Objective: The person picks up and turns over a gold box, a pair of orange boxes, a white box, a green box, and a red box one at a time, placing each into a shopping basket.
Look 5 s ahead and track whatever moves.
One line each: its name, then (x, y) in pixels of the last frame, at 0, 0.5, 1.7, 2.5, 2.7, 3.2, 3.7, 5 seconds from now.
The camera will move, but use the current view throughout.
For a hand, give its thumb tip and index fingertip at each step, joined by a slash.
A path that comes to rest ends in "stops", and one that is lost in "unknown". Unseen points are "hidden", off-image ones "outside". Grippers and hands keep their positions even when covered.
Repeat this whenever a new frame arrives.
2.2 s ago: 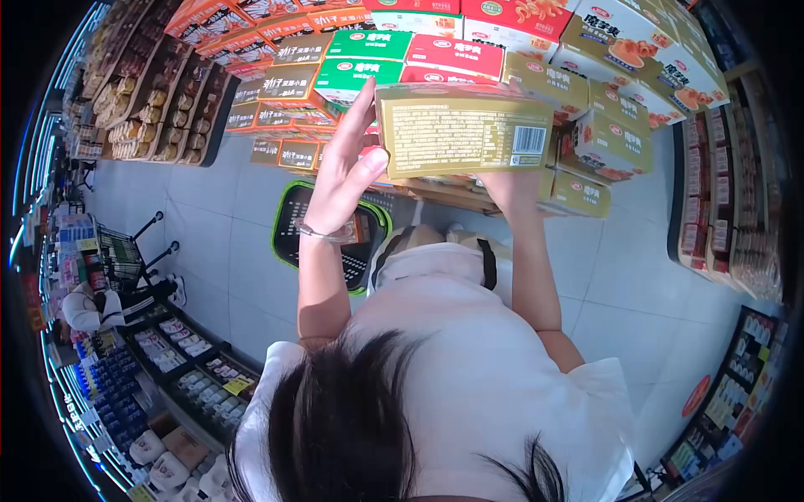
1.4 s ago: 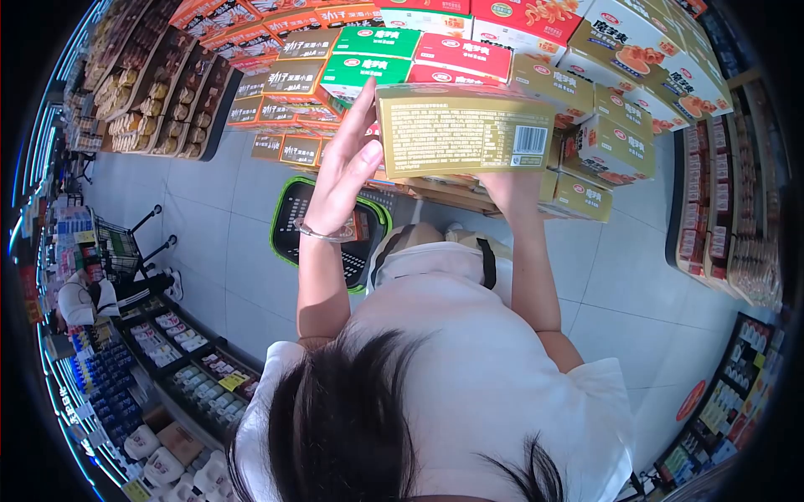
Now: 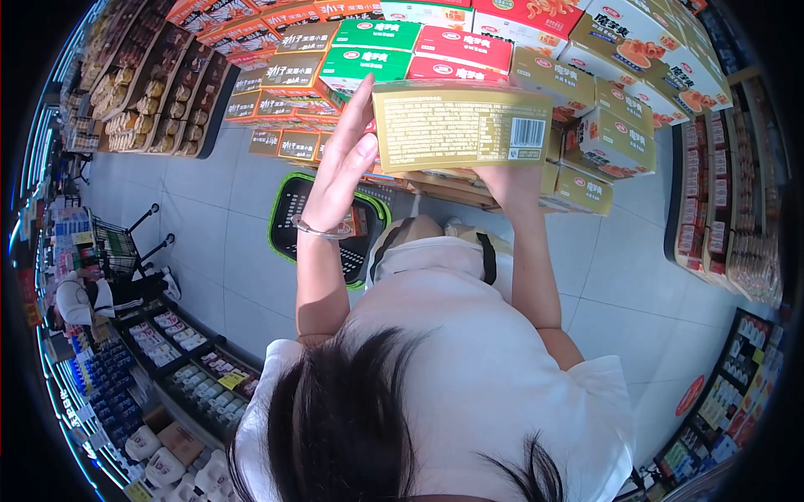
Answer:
gold snack box: (461, 127) (460, 127) (455, 135) (461, 135) (464, 136) (468, 140) (482, 147) (486, 195)
right hand: (456, 144)/(502, 84) (454, 156)/(501, 93) (449, 163)/(504, 95) (452, 156)/(498, 95) (456, 155)/(498, 96) (459, 158)/(504, 100) (475, 159)/(519, 110) (550, 181)/(532, 151)

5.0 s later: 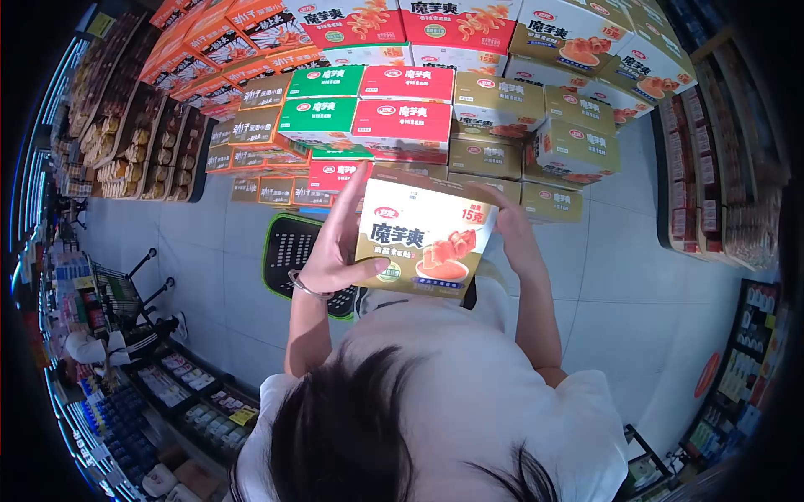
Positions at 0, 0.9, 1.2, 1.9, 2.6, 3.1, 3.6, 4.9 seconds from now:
gold snack box: (425, 236) (495, 192) (503, 171) (497, 157) (484, 150) (482, 154) (487, 139) (500, 138)
left hand: (390, 264)/(364, 165) (459, 210)/(462, 150) (441, 187)/(444, 145) (431, 181)/(431, 142) (433, 183)/(435, 145) (427, 181)/(432, 144) (426, 178)/(434, 143) (421, 179)/(419, 153)
right hand: (490, 211)/(474, 181) (511, 230)/(544, 183) (511, 208)/(551, 175) (503, 191)/(539, 164) (488, 173)/(511, 126) (489, 179)/(499, 126) (497, 161)/(497, 110) (488, 171)/(483, 165)

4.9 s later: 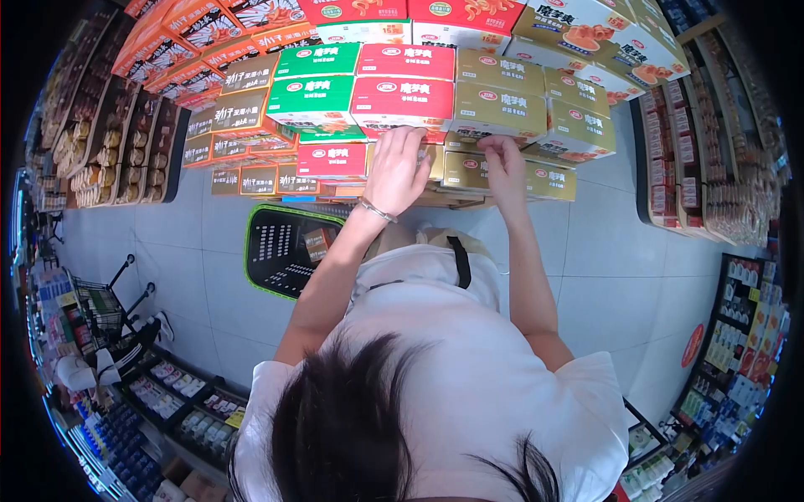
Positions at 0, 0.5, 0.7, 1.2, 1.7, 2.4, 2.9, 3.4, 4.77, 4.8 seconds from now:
taped pair of orange boxes: (319, 242) (319, 242) (319, 242) (319, 242) (319, 242) (319, 242) (319, 245) (315, 251) (297, 191) (309, 185)
left hand: (426, 158)/(425, 132) (421, 195)/(424, 164) (424, 210)/(429, 189) (338, 274)/(335, 258) (309, 309)/(303, 301) (319, 269)/(320, 271) (315, 261)/(324, 264) (315, 264)/(323, 261) (202, 267)/(227, 201) (206, 265)/(224, 190)
right hand: (490, 149)/(485, 144) (481, 184)/(476, 177) (460, 203)/(458, 194) (374, 262)/(374, 251) (323, 283)/(322, 277) (320, 250)/(318, 247) (312, 234)/(315, 226) (304, 246)/(300, 241) (287, 245)/(310, 188) (302, 229)/(340, 171)

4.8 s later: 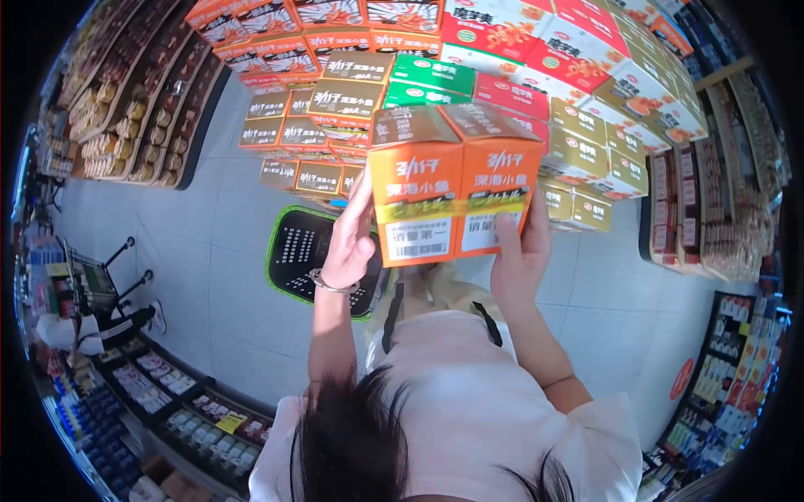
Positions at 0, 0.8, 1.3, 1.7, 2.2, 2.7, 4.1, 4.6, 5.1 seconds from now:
taped pair of orange boxes: (455, 186) (535, 167) (532, 183) (537, 194) (537, 197) (539, 193) (526, 183) (482, 156) (497, 169)
left hand: (367, 241)/(369, 169) (512, 194)/(478, 122) (497, 181)/(491, 145) (513, 203)/(495, 153) (501, 203)/(489, 158) (506, 199)/(495, 153) (492, 188)/(480, 142) (408, 171)/(422, 142) (443, 187)/(437, 152)
right hand: (497, 219)/(523, 179) (606, 209)/(591, 167) (599, 214)/(584, 175) unknown

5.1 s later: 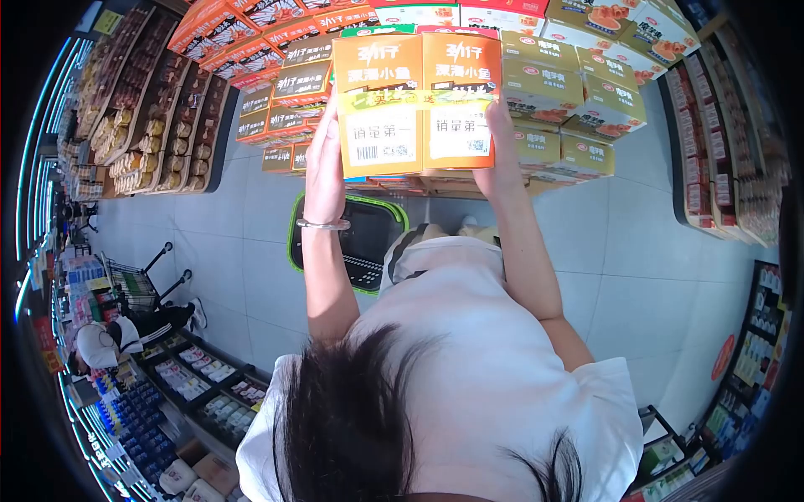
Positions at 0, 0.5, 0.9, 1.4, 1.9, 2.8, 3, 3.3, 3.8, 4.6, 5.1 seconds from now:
taped pair of orange boxes: (417, 103) (405, 98) (398, 115) (420, 117) (397, 146) (375, 203) (355, 202) (292, 189) (222, 138) (254, 89) (249, 89)
left hand: (330, 125)/(338, 99) (304, 133)/(361, 95) (309, 138)/(351, 109) (329, 135)/(371, 110) (328, 192)/(360, 144) (314, 212)/(335, 195) (304, 229)/(324, 207) (271, 225)/(284, 208) (198, 173)/(209, 156) (234, 97)/(240, 93) (248, 99)/(237, 113)
right hand: (490, 105)/(475, 72) (494, 102)/(453, 87) (471, 102)/(439, 95) (478, 108)/(445, 106) (469, 110)/(453, 95) (385, 168)/(371, 135) (350, 162)/(352, 115) (298, 194)/(291, 165) (250, 169)/(233, 134) (266, 140)/(280, 105) (303, 90)/(287, 53)

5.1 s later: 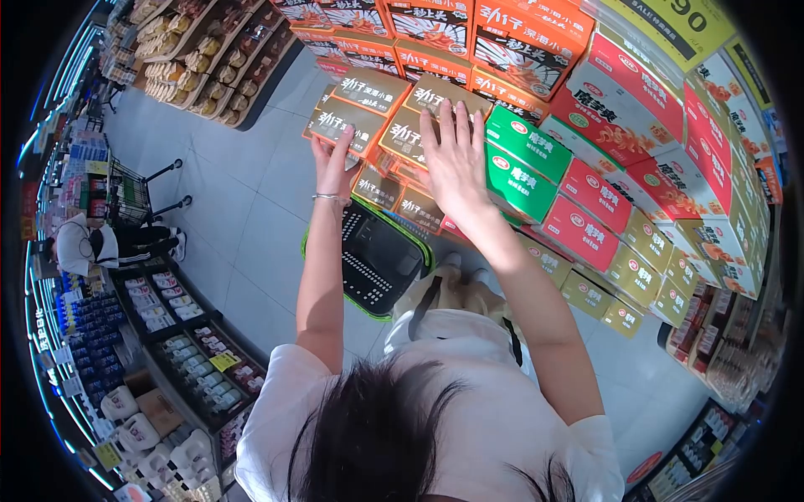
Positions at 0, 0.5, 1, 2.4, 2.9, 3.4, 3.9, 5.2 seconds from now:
gold snack box: (632, 276) (632, 276) (632, 276) (632, 276) (632, 276) (632, 276) (632, 276) (621, 289)
taped pair of orange boxes: (352, 110) (362, 103) stops
left hand: (350, 130)/(323, 127) (363, 120)/(337, 122) (364, 120)/(342, 121) (381, 169)/(371, 158) (441, 259)/(444, 254) (495, 292)/(497, 286) (494, 301)/(496, 294) (516, 321)/(516, 307)
right hand: (426, 167)/(430, 112) (426, 168)/(429, 120) (429, 166)/(431, 121) (435, 256)/(432, 237) (537, 320)/(540, 312) (557, 335)/(560, 328) (626, 338)/(638, 332) (618, 316)/(650, 304)

